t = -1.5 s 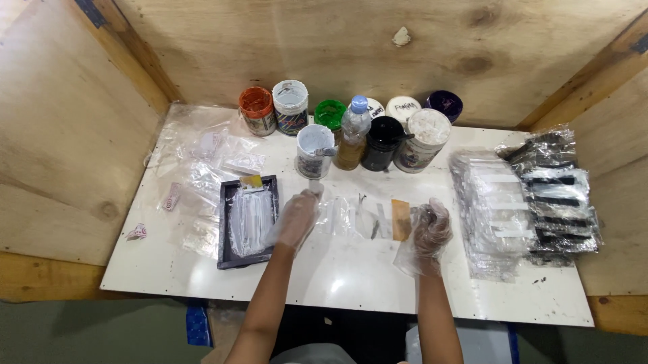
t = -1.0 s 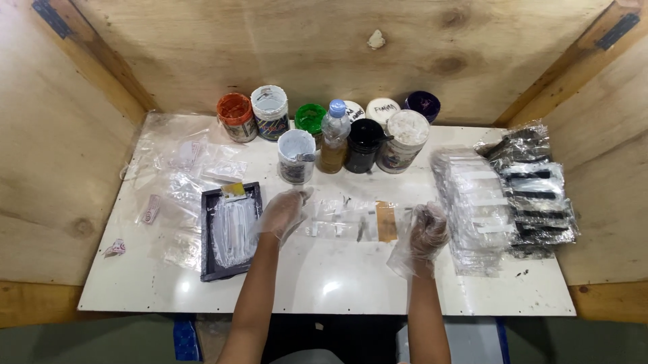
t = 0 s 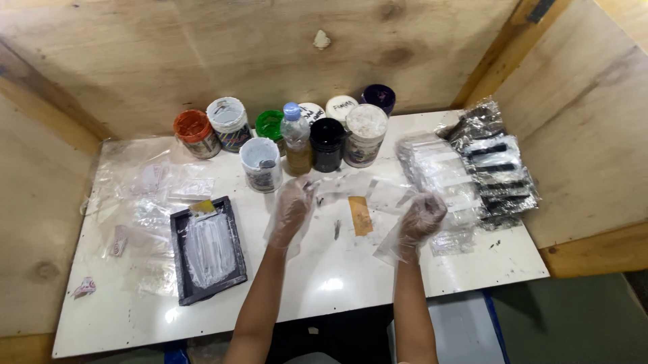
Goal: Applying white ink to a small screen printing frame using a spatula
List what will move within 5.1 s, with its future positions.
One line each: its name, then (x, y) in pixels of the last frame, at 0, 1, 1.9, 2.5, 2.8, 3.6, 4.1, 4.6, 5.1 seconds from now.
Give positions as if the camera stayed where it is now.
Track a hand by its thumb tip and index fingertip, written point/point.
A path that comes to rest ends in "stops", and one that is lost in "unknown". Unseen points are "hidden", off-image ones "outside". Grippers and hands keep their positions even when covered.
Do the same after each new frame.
black screen printing frame with white ink: (209, 250) (209, 250) (209, 250) (209, 250) (209, 250) (203, 256) (291, 260) (349, 224) (382, 213)
small yellow squeegee: (202, 208) (202, 208) (202, 208) (202, 208) (202, 208) (202, 208) (295, 217) (346, 187) (378, 177)
clear plastic strip with white printed bars: (364, 190) (447, 179) (444, 191) stops
left hand: (318, 186)/(315, 181) (427, 116)/(428, 120) (433, 104)/(445, 98) (374, 207)/(339, 159) (273, 234)/(256, 183) (180, 287)/(173, 291) (257, 276)/(252, 271) (335, 246)/(326, 230) (367, 234)/(360, 221)
right hand: (418, 196)/(431, 196) (498, 208)/(516, 211) (493, 220)/(512, 217) (335, 224)/(331, 213) (299, 267)/(297, 260) (347, 210)/(337, 217) (374, 197)/(357, 204) (404, 198)/(385, 199) (381, 204)/(369, 206)

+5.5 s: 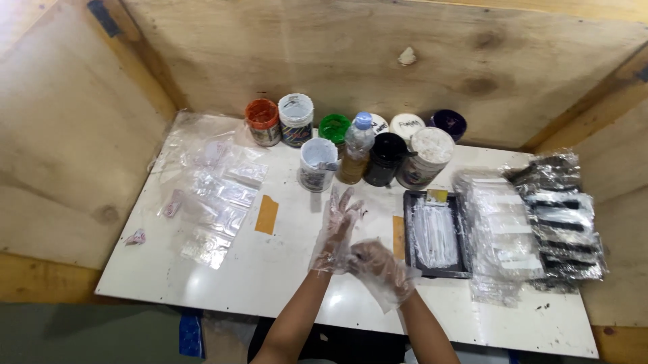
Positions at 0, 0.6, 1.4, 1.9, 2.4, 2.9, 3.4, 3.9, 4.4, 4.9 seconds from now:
clear unprinted plastic strip: hidden (232, 175) (232, 171) (335, 221) (358, 234) (356, 215) (346, 219) (371, 223) (357, 229) (357, 231)
left hand: (352, 214)/(336, 190) (282, 187)/(260, 174) (231, 183)/(234, 182) (326, 207)/(322, 208) (353, 227)/(349, 227) (317, 195)/(324, 199) (294, 195)/(280, 189) (324, 209)/(302, 199) (353, 227)/(345, 229) (346, 216)/(346, 209)
right hand: (346, 264)/(344, 264) (348, 245)/(348, 258) (362, 227)/(353, 233) (341, 243)/(355, 200) (373, 224)/(386, 200) (411, 217)/(414, 202) (412, 217)/(431, 203) (393, 221)/(414, 198) (367, 233)/(383, 204) (371, 230)/(383, 204)

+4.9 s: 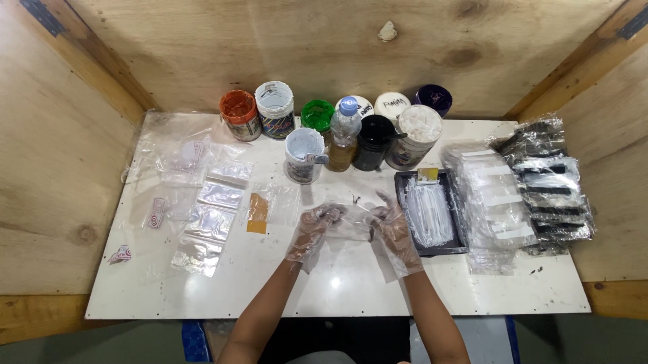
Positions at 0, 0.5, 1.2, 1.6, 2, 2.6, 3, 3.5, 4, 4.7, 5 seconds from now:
clear unprinted plastic strip: (353, 221) (341, 216) (366, 209) (367, 210) (360, 212) (337, 215) (348, 205) (342, 234) (335, 204) (321, 216) (325, 218)
small clear plastic bag: (274, 205) (274, 205) (251, 192) (180, 210) stops
left hand: (341, 209)/(339, 201) (341, 226)/(328, 208) (252, 189)/(244, 200) (216, 192)/(180, 205) (345, 235)/(336, 195) (317, 199)/(307, 190) (319, 217)/(300, 187) (328, 226)/(326, 202) (284, 206)/(279, 211) (281, 226)/(279, 221) (283, 236)/(282, 238)
right hand: (367, 219)/(377, 191) (350, 231)/(361, 195) (384, 208)/(404, 180) (390, 205)/(404, 182) (372, 216)/(380, 187) (365, 229)/(369, 197) (374, 223)/(381, 192) (363, 265)/(347, 227) (378, 218)/(391, 186) (374, 207)/(396, 180) (380, 205)/(399, 184)

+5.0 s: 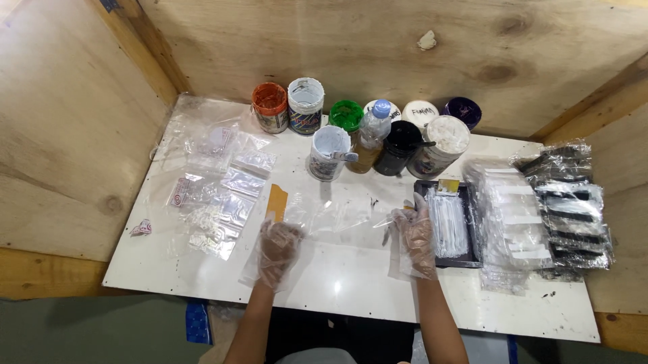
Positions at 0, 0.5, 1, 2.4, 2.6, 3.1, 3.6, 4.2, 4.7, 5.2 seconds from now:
black screen printing frame with white ink: (448, 223) (448, 223) (448, 223) (448, 223) (448, 223) (448, 223) (443, 225) (433, 228) (394, 227) (392, 229)
clear unprinted plastic strip: (339, 218) (333, 222) (334, 222) (348, 218) (362, 217) stops
left hand: (297, 230)/(295, 233) (309, 236)/(303, 234) (306, 238)/(303, 238) (333, 258)/(331, 230) (333, 256)/(330, 229) (344, 258)/(332, 217) (414, 277)/(405, 244) (413, 274)/(417, 264) (368, 274)/(372, 259) (368, 268)/(373, 256)
right hand: (396, 211)/(417, 193) (384, 218)/(414, 190) (384, 221)/(410, 190) (382, 219)/(398, 193) (388, 216)/(406, 193) (450, 216)/(479, 205) (469, 253)/(479, 262) (460, 247)/(464, 249) (424, 250)/(426, 247) (416, 250)/(421, 244)

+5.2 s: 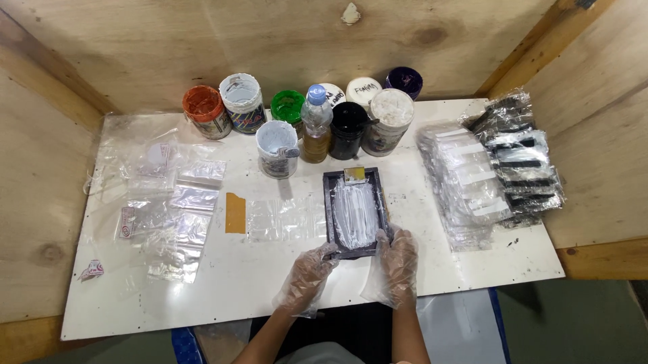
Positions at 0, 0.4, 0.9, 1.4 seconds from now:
left hand: (339, 258)/(342, 245) (339, 259)/(334, 241) (347, 248)/(334, 201) (343, 243)/(334, 195)
right hand: (380, 231)/(386, 223) (384, 226)/(390, 220) (359, 193)/(360, 168) (361, 185)/(362, 185)

